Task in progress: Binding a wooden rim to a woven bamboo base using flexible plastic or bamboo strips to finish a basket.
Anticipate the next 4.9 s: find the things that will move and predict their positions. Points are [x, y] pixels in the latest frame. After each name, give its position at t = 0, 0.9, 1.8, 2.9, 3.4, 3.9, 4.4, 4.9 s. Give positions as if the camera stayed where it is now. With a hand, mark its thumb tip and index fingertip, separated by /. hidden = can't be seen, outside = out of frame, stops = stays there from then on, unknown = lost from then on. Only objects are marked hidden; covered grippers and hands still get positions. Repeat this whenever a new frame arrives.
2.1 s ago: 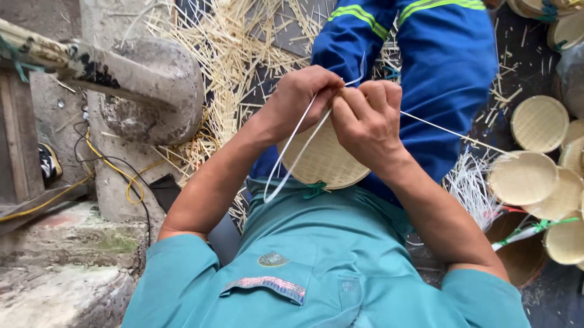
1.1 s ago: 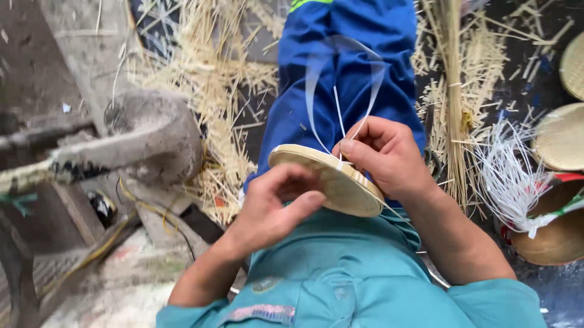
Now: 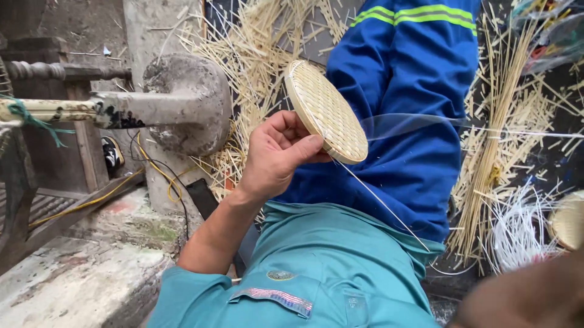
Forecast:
round woven bamboo basket: [326, 111] [339, 127] [377, 174] [371, 179] [368, 182] stops
white plastic binding strip: hidden [449, 150] [416, 116] [416, 121] [409, 124] [378, 127] [397, 124] [381, 129]
thin bamboo rim strip: [383, 205] [383, 218] [432, 98] [408, 108] [416, 112] [368, 142] hidden hidden
left hand: [314, 137]/[315, 122] [331, 157]/[328, 136] [352, 133]/[363, 125] [341, 158]/[358, 136] [339, 154]/[358, 139] [344, 151]/[356, 140] [357, 148]/[360, 140] [362, 141]/[367, 138]

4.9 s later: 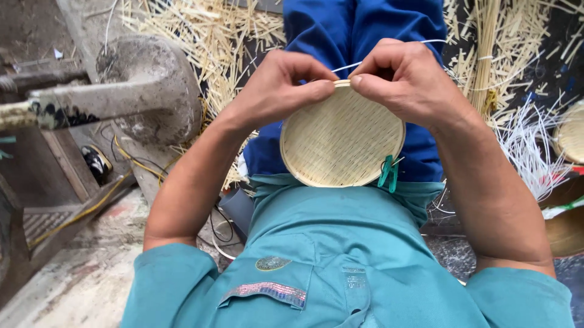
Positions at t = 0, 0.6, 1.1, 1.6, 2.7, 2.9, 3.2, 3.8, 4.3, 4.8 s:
round woven bamboo basket: [342, 134] [339, 136] [336, 137] [330, 135] [313, 167] [320, 164] [318, 152] [319, 160] stops
white plastic binding strip: [347, 67] [338, 72] [334, 74] [335, 62] [354, 216] [541, 227] [545, 126] [327, 116] [278, 122] [253, 90]
thin bamboo rim strip: hidden hidden hidden hidden [426, 123] [422, 123] [413, 93] hidden hidden hidden
left hand: [328, 86]/[334, 83] [332, 86]/[332, 87] [329, 91]/[327, 91] [325, 87]/[321, 86] [301, 133]/[299, 109] [311, 127]/[311, 120] [307, 107]/[304, 103] [323, 121]/[324, 109] [321, 124]/[320, 114] [314, 122]/[311, 119]
right hand: [355, 81]/[357, 80] [349, 79]/[358, 77] [349, 81]/[349, 81] [342, 78]/[340, 69] [465, 324]/[480, 324] [575, 80]/outside outside [335, 53]/[339, 54] [335, 49]/[333, 53] [319, 76]/[319, 82]

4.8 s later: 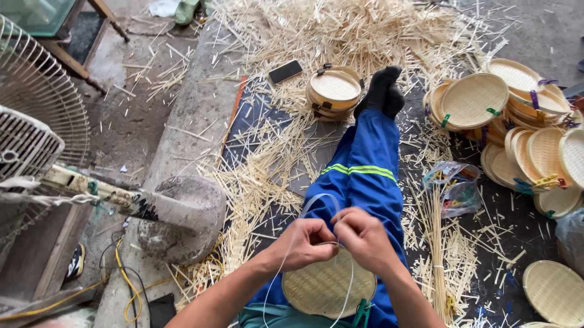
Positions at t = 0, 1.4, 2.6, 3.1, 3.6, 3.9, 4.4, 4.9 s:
round woven bamboo basket: [328, 281] [334, 241] [353, 247] [352, 247] [344, 241] [344, 241] [314, 220] [339, 273]
white plastic binding strip: [301, 219] [390, 320] [405, 246] [379, 251] [329, 268] [312, 269] [342, 258] [314, 234]
thin bamboo rim strip: hidden hidden hidden hidden [402, 220] [403, 220] [397, 242] [391, 267]
left hand: [334, 248]/[332, 247] [325, 224]/[326, 218] [348, 245]/[351, 233] [349, 247]/[351, 238] [337, 227]/[339, 219] [335, 224]/[336, 219] [295, 189]/[294, 185] [351, 251]/[338, 230]
right hand: [342, 222]/[340, 227] [516, 282]/[512, 276] [371, 220]/[375, 215] [361, 226]/[364, 223] [358, 241]/[354, 232] [335, 240]/[330, 233] [390, 311]/[386, 304] [356, 207]/[358, 201]

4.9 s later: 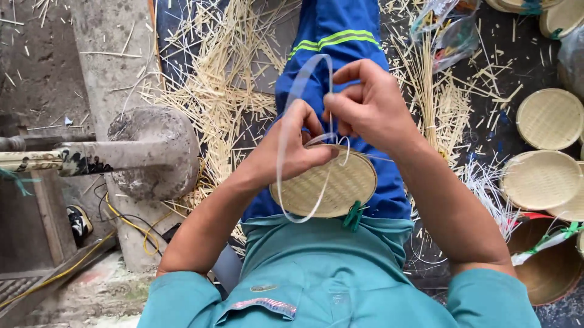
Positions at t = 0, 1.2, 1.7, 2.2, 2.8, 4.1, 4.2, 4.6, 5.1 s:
round woven bamboo basket: [324, 181] [322, 177] [320, 174] [309, 180] [326, 148] [312, 170] [314, 172] [313, 183] [325, 182]
white plastic binding strip: [285, 146] [305, 175] [309, 164] [300, 155] [303, 137] [339, 129] [325, 119] [294, 165] [302, 166]
left hand: [333, 154]/[313, 133] [324, 140]/[324, 133] [324, 136]/[321, 131] [311, 130]/[309, 127] [318, 129]/[319, 127] [314, 129]/[314, 121] [307, 135]/[316, 123] [313, 133]/[310, 126] [335, 151]/[321, 145]
right hand: [331, 98]/[332, 87] [360, 160]/[374, 163] [334, 138]/[330, 134] [326, 144]/[323, 133] [323, 107]/[326, 110] [363, 131]/[355, 140] [344, 132]/[336, 135] [323, 143]/[321, 136] [349, 147]/[343, 141]

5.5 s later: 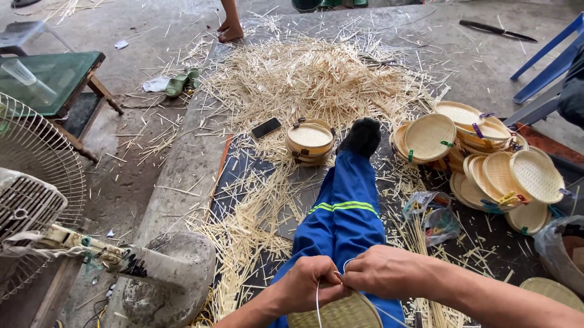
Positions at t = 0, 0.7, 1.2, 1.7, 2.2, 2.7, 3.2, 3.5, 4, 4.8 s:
round woven bamboo basket: [334, 314] [336, 313] [335, 314] [333, 311] [334, 313] [333, 316] [331, 321] [326, 304] [332, 295] [335, 296]
left hand: [345, 290]/[332, 284] [347, 293]/[334, 285] [344, 291]/[332, 286] [340, 287]/[325, 283] [340, 287]/[326, 283] [339, 286]/[327, 283] [338, 287]/[324, 286] [327, 268]/[315, 270] [332, 270]/[321, 272] [337, 271]/[340, 262]
right hand: [358, 291]/[357, 284] [354, 290]/[350, 283] [355, 292]/[350, 282] [347, 286]/[346, 277] [347, 279]/[346, 272] [344, 280]/[345, 277] [349, 277]/[347, 272] [368, 281]/[357, 267] [330, 290]/[322, 277] [344, 300]/[344, 289]

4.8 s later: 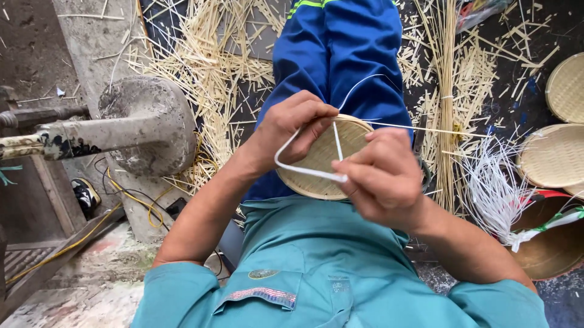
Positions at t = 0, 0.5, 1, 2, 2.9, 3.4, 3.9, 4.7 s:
round woven bamboo basket: [327, 158] [330, 163] [343, 171] [340, 174] [324, 158] [321, 160] [315, 161] [310, 158]
white plastic binding strip: [306, 170] [318, 215] [371, 92] [390, 88] [346, 64] [347, 74] [352, 70] [341, 71]
thin bamboo rim strip: [420, 128] hidden hidden hidden [344, 111] hidden hidden hidden
left hand: [329, 122]/[333, 110] [333, 128]/[338, 116] [344, 142]/[317, 109] [329, 150]/[341, 139] [305, 124]/[310, 116] [308, 124]/[314, 121] [301, 123]/[311, 111] [295, 118]/[308, 114]
right hand: [337, 174]/[338, 166] [347, 132]/[337, 120] [351, 129]/[347, 137] [352, 142]/[348, 133] [367, 107]/[373, 100] [355, 128]/[356, 125] [338, 121]/[334, 118] [329, 119]/[325, 117]

